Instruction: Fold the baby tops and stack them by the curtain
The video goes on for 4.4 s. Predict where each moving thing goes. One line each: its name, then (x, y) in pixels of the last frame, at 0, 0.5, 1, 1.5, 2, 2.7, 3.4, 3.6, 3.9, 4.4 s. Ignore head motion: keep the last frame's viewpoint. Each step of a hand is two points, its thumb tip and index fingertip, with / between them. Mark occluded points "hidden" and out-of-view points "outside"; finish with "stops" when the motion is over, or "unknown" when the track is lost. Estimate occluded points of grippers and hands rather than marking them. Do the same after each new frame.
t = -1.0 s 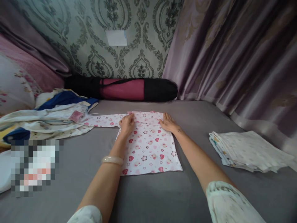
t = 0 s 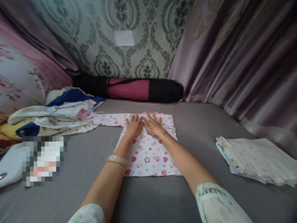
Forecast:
left hand: (143, 122)/(142, 117) (139, 121)/(140, 116) (142, 120)/(142, 115) (143, 122)/(142, 118) (142, 121)/(141, 117) (142, 123)/(139, 118) (140, 124)/(138, 120) (138, 130)/(136, 121) (135, 155)/(135, 140) (127, 144)/(130, 139)
right hand: (145, 123)/(143, 117) (142, 119)/(140, 114) (148, 116)/(148, 110) (151, 120)/(151, 114) (161, 119)/(166, 114) (165, 120)/(169, 115) (164, 136)/(167, 128) (164, 139)/(166, 129) (161, 159)/(159, 143) (161, 157)/(159, 144)

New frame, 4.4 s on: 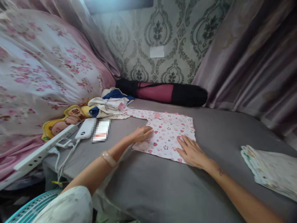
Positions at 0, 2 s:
right hand: (178, 149)/(177, 139) (155, 114)/(159, 110)

